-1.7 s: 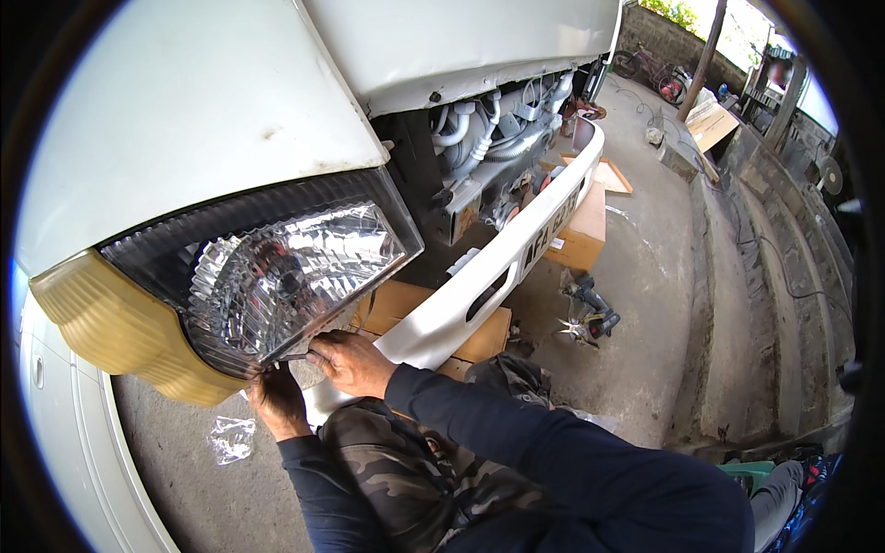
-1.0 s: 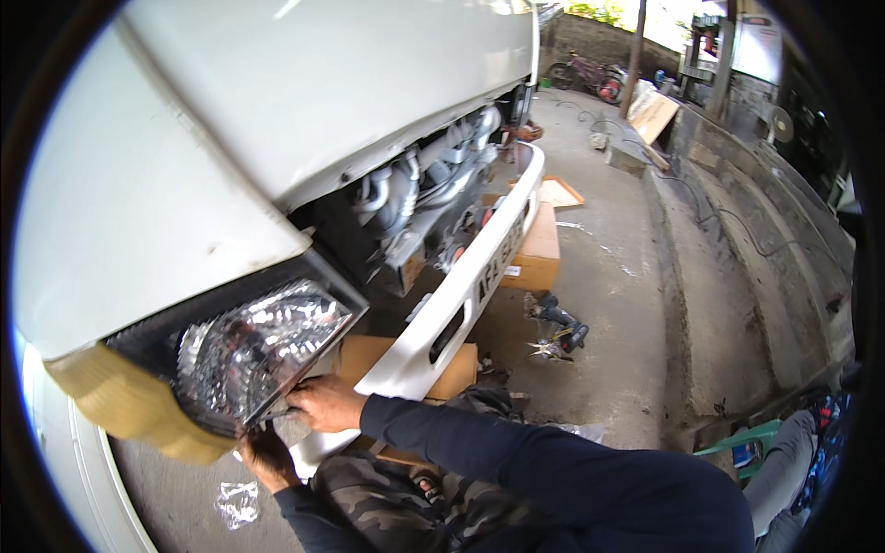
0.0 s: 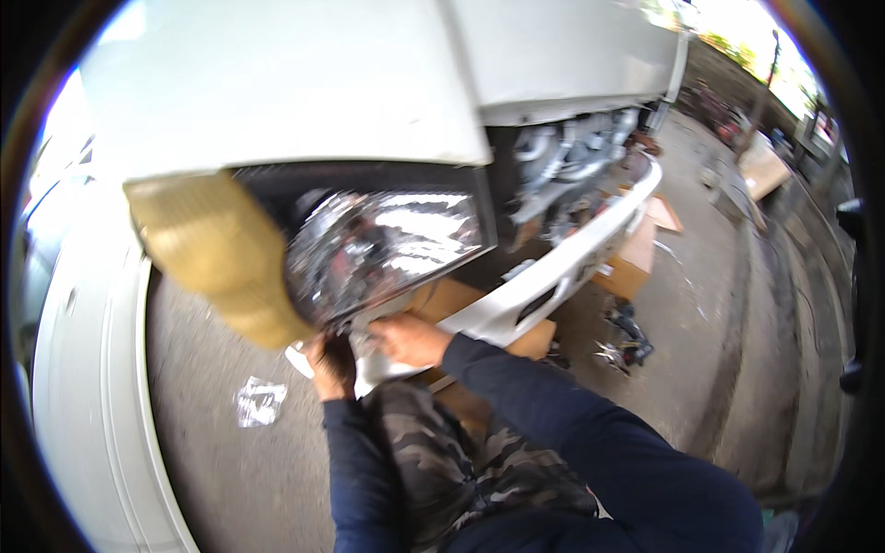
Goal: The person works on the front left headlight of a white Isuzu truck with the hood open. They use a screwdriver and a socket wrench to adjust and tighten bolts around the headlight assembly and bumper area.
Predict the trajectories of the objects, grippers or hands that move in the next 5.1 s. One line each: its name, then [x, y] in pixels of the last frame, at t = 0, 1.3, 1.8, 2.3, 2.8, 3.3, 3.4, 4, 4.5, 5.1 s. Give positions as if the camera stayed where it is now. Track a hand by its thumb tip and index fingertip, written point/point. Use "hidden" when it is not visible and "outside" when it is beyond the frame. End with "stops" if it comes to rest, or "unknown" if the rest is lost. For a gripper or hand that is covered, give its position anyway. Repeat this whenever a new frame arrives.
small metal socket wrench: [361, 332] [366, 330] [543, 380] [603, 379] [598, 363] hidden hidden hidden [515, 379] hidden
left hand: [318, 335]/[318, 320] [311, 343]/[301, 334] [208, 181]/[137, 188] [164, 192]/[140, 183] [181, 169]/[139, 178] [211, 213]/[129, 178] [208, 221]/[130, 182] [196, 244]/[130, 206] [237, 357]/[250, 348] [517, 372]/[507, 362]
right hand: [373, 347]/[374, 336] [387, 342]/[395, 338] [537, 390]/[534, 390] [594, 392]/[590, 403] [594, 380]/[593, 391] [602, 449]/[599, 454] [603, 454]/[599, 459] [592, 378]/[607, 370] [519, 388]/[523, 372] [635, 362]/[640, 348]

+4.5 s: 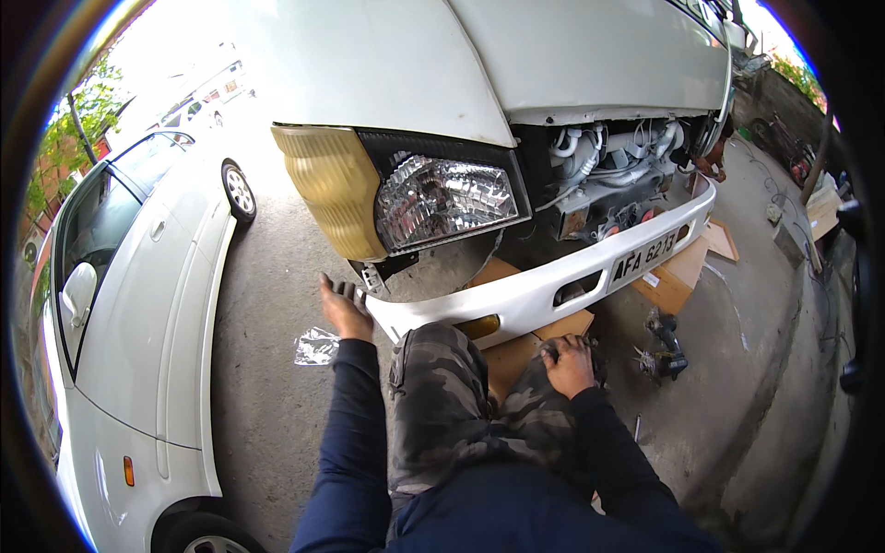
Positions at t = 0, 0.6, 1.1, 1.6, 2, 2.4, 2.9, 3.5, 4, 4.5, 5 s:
left hand: [318, 276]/[328, 279] [541, 329]/[536, 322] [565, 342]/[561, 333] [510, 294]/[507, 283] [451, 297]/[449, 292] [443, 283]/[446, 285] [452, 313]/[449, 317] [446, 314]/[441, 315] [448, 297]/[445, 297] [522, 287]/[519, 253] [567, 285]/[544, 260]
right hand: [546, 355]/[553, 343] [647, 339]/[655, 330] [630, 327]/[640, 316] [609, 317]/[608, 295] [596, 305]/[594, 285] [585, 312]/[582, 293] [583, 317]/[581, 300] [598, 331]/[596, 311] [632, 339]/[637, 320] [612, 315]/[615, 304] [608, 312]/[609, 297]

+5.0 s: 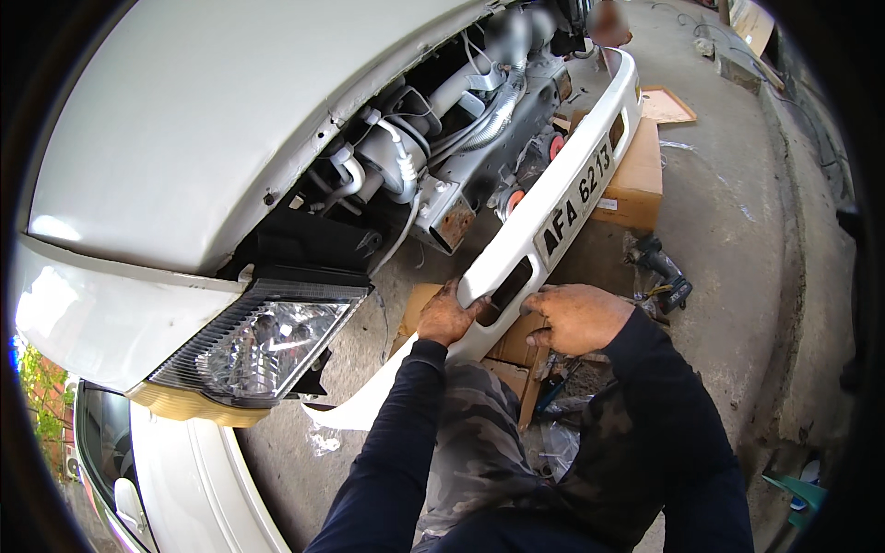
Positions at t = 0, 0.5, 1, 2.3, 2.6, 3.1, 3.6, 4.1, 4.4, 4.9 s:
small metal socket wrench: hidden hidden hidden [557, 187] [536, 80] [515, 68] [522, 63] [523, 57] [519, 175] hidden
left hand: [489, 300]/[454, 276] [465, 293]/[447, 288] [460, 294]/[443, 288] [485, 311]/[457, 276] [487, 312]/[457, 281] [488, 317]/[457, 286] [488, 315]/[457, 285] [486, 315]/[457, 283] [487, 313]/[457, 281] [467, 301]/[437, 276]
right hand: [535, 343]/[534, 310] [522, 338]/[525, 311] [521, 345]/[521, 316] [545, 193]/[550, 196] [519, 78]/[537, 91] [508, 72]/[518, 68] [505, 68]/[517, 64] [508, 67]/[519, 61] [499, 179]/[511, 188] [522, 373]/[529, 352]

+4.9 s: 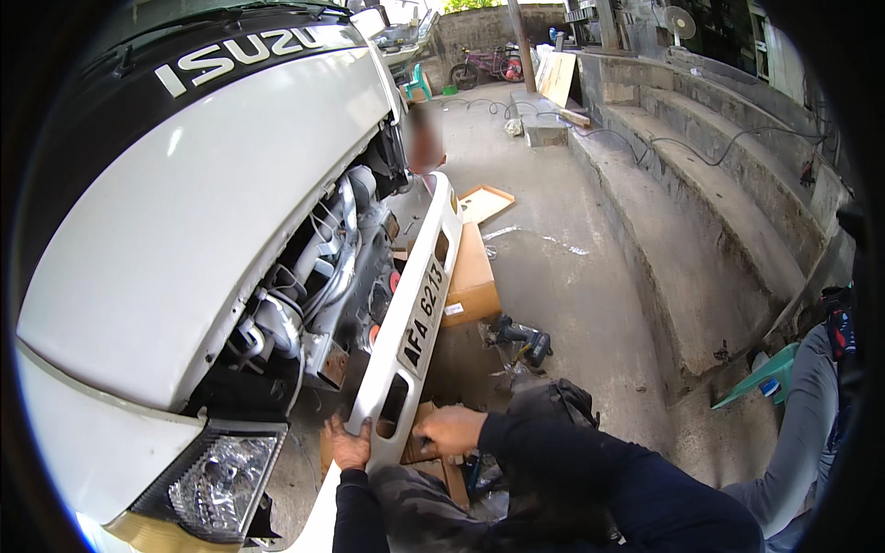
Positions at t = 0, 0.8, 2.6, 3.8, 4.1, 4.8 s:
small metal socket wrench: hidden hidden hidden [557, 408] [658, 383] [675, 339]
left hand: [366, 423]/[335, 411] [405, 478]/[384, 465] [399, 475]/[383, 462] [516, 523]/[490, 497] [489, 462]/[466, 453] [480, 382]/[461, 396]
right hand: [427, 453]/[425, 438] [442, 433]/[444, 414] [459, 458]/[456, 441] [544, 407]/[544, 417] [642, 383]/[642, 392] [665, 337]/[668, 350]

